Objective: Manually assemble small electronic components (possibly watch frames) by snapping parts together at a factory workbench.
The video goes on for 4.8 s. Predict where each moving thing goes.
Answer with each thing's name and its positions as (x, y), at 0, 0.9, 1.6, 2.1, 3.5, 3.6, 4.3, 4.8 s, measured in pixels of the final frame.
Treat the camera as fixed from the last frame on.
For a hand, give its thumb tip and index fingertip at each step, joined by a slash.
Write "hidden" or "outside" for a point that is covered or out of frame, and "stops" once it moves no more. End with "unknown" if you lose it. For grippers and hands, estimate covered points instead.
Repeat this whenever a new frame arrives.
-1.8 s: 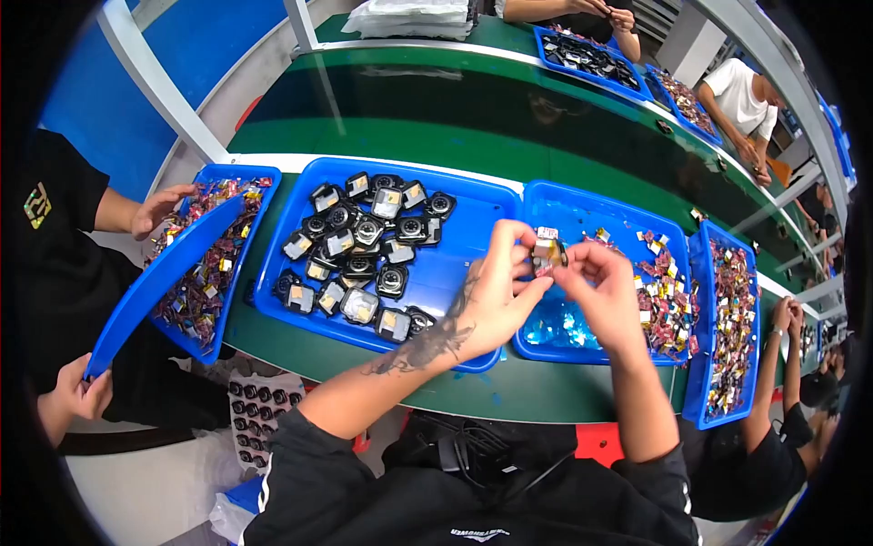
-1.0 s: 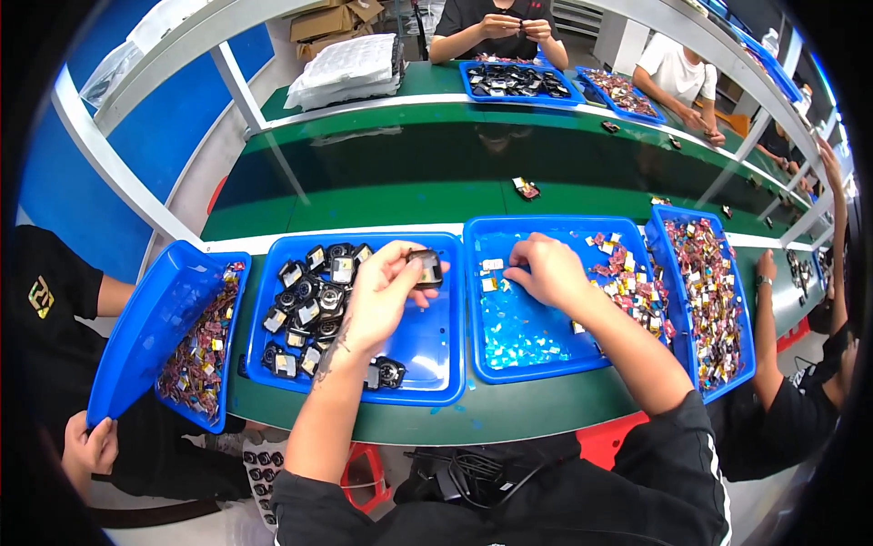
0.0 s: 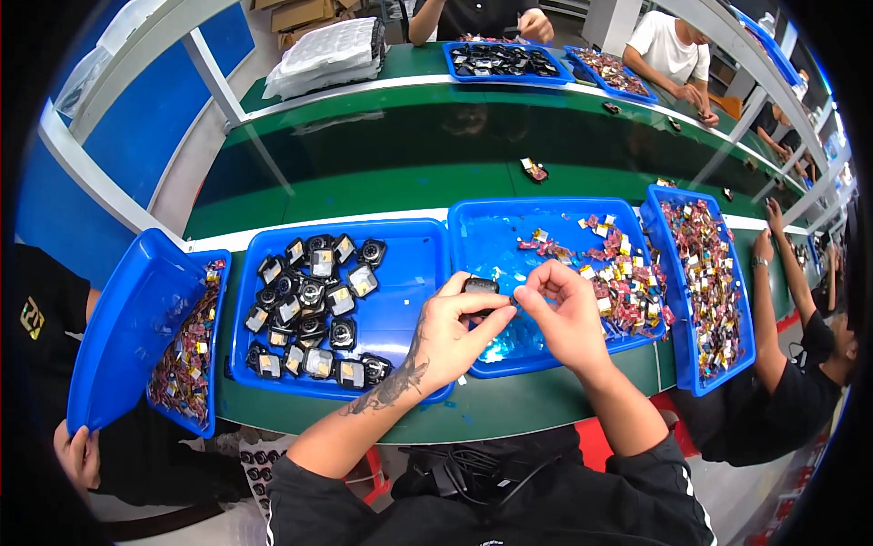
black watch case: (479, 288) (475, 285) (470, 297) (491, 291) (546, 304) (540, 292) (526, 299) (523, 311)
red circuit board with battery: (514, 300) (537, 321) (505, 325) (498, 322) (544, 341) (543, 330) (529, 339) (535, 336)
left hand: (510, 315)/(509, 303) (494, 298)/(490, 252) (474, 296)/(457, 282) (500, 312)/(500, 284) (499, 328)/(509, 296) (496, 313)/(502, 280) (502, 334)/(526, 313) (504, 336)/(516, 322)
right hand: (513, 293)/(523, 295) (552, 307)/(552, 294) (518, 317)/(516, 307) (518, 311)/(523, 301) (523, 315)/(558, 312) (525, 313)/(552, 297) (531, 325)/(538, 310) (536, 333)/(538, 330)

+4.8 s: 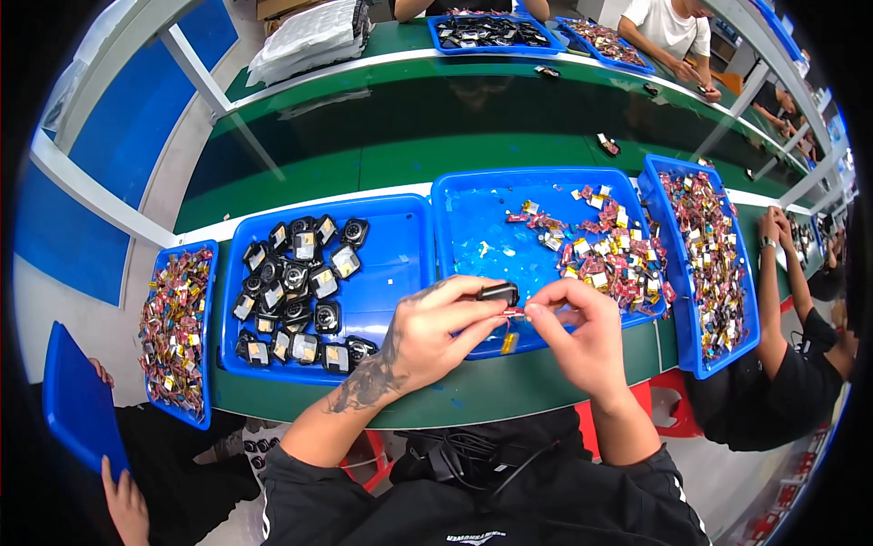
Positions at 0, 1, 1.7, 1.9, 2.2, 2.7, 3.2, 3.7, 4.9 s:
black watch case: (498, 293) (493, 283) (489, 125) (494, 145) (592, 146) stops
red circuit board with battery: (511, 322) (506, 296) (486, 119) (492, 139) (593, 142) stops
black watch case: hidden hidden hidden hidden hidden hidden (437, 262) (459, 265) (492, 291)
red circuit board with battery: hidden hidden hidden hidden hidden hidden (546, 309) (549, 283) (515, 308)
left hand: (492, 316)/(503, 302) (503, 319)/(512, 285) (351, 260)/(343, 234) (352, 273)/(352, 239) (352, 275)/(346, 259) (361, 294)/(353, 268) (445, 264)/(443, 247) (476, 281)/(482, 239) (502, 311)/(520, 306)
right hand: (527, 313)/(528, 310) (521, 307)/(547, 290) (496, 143)/(514, 115) (498, 154)/(517, 130) (528, 161)/(528, 151) (567, 194)/(560, 203) (541, 297)/(540, 290) (557, 288)/(559, 276) (518, 311)/(515, 296)

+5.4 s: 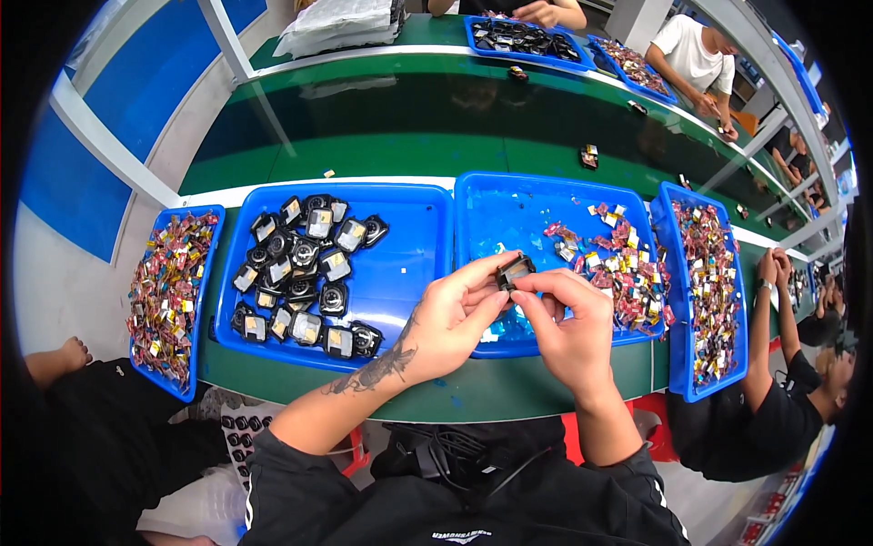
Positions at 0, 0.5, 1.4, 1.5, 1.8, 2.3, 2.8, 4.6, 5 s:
black watch case: (514, 272) (520, 274) (542, 280) (542, 286) (542, 299) (541, 298) (503, 284) (565, 162) (565, 162)
red circuit board with battery: (501, 317) (509, 317) (553, 312) (555, 313) (551, 317) (530, 305) (492, 289) (559, 157) (559, 157)
red circuit board with battery: hidden hidden hidden hidden hidden hidden hidden (524, 308) (505, 317)
left hand: (504, 297)/(514, 251) (506, 302)/(521, 261) (502, 308)/(530, 285) (504, 311)/(530, 287) (513, 320)/(525, 309) (520, 321)/(531, 282) (509, 299)/(497, 234) (521, 320)/(520, 303) (515, 310)/(515, 297)
right hand: (517, 298)/(520, 285) (523, 294)/(526, 285) (539, 314)/(546, 299) (539, 315)/(546, 302) (547, 323)/(553, 307) (534, 309)/(564, 279) (522, 291)/(539, 250) (531, 300)/(538, 292) (523, 301)/(531, 297)

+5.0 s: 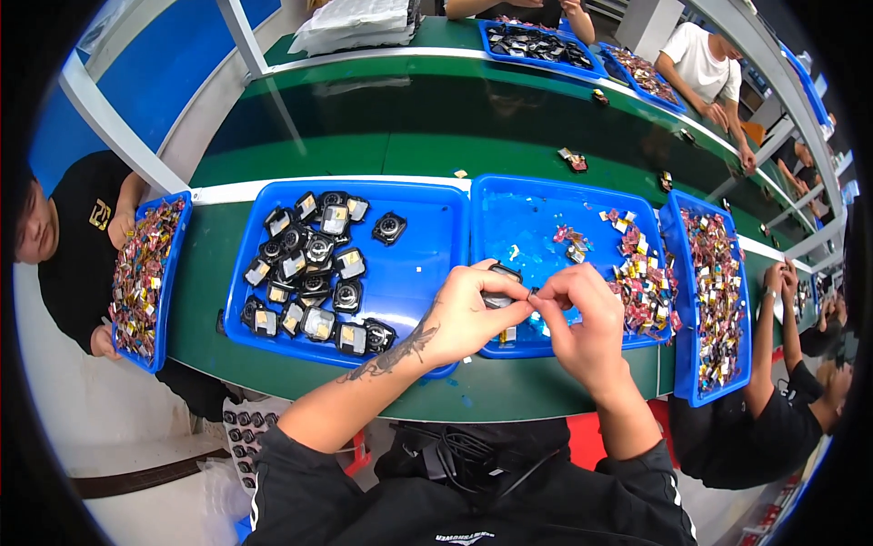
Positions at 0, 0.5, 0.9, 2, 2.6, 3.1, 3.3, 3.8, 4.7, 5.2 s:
black watch case: (502, 280) (509, 296) (522, 264) (547, 276) (542, 268) (534, 283) (530, 276) (531, 284) (547, 294) (539, 288)
red circuit board with battery: (518, 317) (533, 318) (512, 325) (536, 318) (544, 309) (537, 318) (537, 313) (540, 317) (558, 288) (551, 284)
left hand: (528, 310)/(528, 297) (531, 315)/(538, 311) (509, 287)/(515, 237) (520, 302)/(533, 253) (510, 302)/(542, 284) (517, 309)/(534, 288) (517, 306)/(531, 284) (517, 314)/(528, 294) (527, 315)/(533, 309) (527, 317)/(534, 282)
right hand: (537, 301)/(545, 297) (540, 310)/(534, 293) (535, 302)/(529, 282) (534, 288)/(561, 280) (539, 309)/(546, 298) (537, 306)/(544, 296) (539, 305)/(544, 296) (538, 312)/(547, 305) (550, 315)/(553, 307) (540, 310)/(566, 289)

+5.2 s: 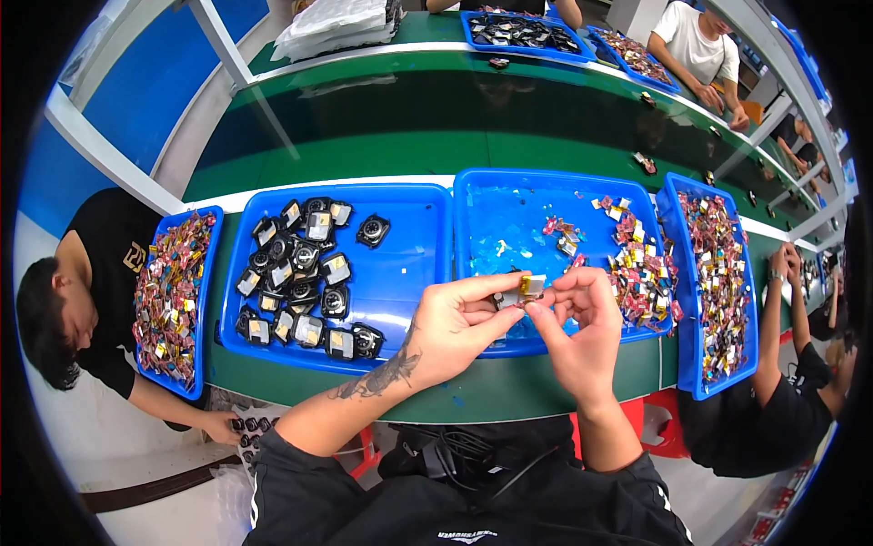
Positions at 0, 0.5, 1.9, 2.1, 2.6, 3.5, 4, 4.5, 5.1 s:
black watch case: (516, 291) (510, 290) (620, 160) stops
red circuit board with battery: (529, 287) (520, 289) (619, 152) stops
black watch case: hidden hidden (450, 242) (483, 261) (485, 270) (494, 283) (486, 269) (498, 286) (476, 267)
red circuit board with battery: hidden hidden (554, 295) (543, 308) (518, 307) (521, 319) (521, 290) (528, 315) (502, 294)
left hand: (515, 316)/(522, 278) (514, 312)/(507, 258) (486, 282)/(496, 252) (520, 317)/(523, 283) (517, 322)/(510, 309) (513, 326)/(516, 317) (510, 303)/(516, 291) (519, 326)/(523, 314) (503, 289)/(514, 282)
right hand: (529, 307)/(555, 285) (521, 306)/(538, 275) (551, 289)/(554, 287) (543, 297)/(544, 294) (553, 282)/(548, 259) (533, 324)/(531, 308) (579, 287)/(581, 271) (539, 305)/(532, 310) (538, 280)/(540, 253)

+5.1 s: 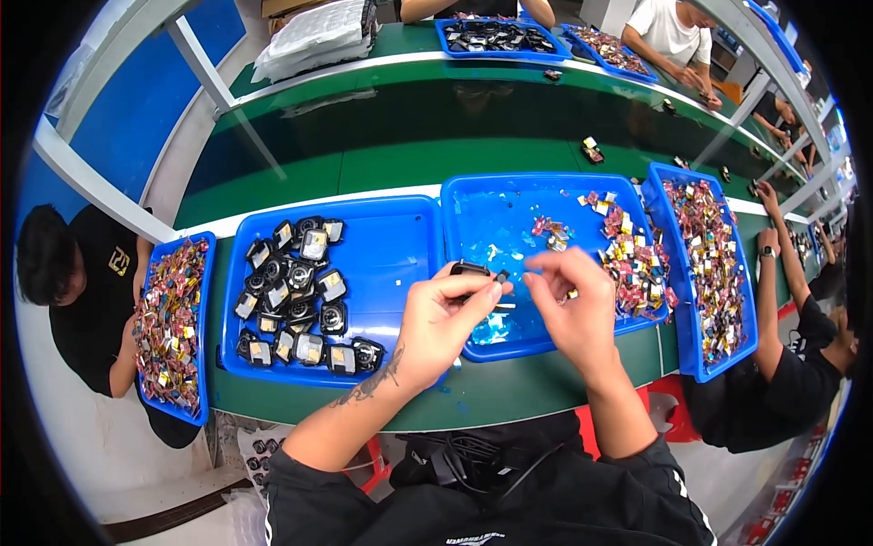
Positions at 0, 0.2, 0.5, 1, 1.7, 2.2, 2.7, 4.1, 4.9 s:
black watch case: (469, 272) (467, 266) (461, 262) (454, 275) (467, 267) (489, 274) (513, 274) (504, 295) (516, 321)
red circuit board with battery: (496, 296) (490, 303) (488, 301) (479, 292) (486, 282) (492, 307) (505, 314) (524, 321) (514, 334)
left hand: (498, 292)/(508, 283) (490, 284)/(502, 280) (479, 274)/(494, 269) (456, 258)/(475, 255) (493, 286)/(497, 257) (481, 275)/(487, 251) (502, 298)/(514, 257) (497, 318)/(521, 294) (517, 343)/(522, 330)
right hand: (531, 280)/(531, 253) (532, 270)/(528, 261) (532, 269)/(529, 253) (508, 308)/(509, 296) (519, 267)/(517, 260) (510, 304)/(507, 288) (519, 295)/(521, 286) (541, 318)/(536, 303) (547, 333)/(547, 318)

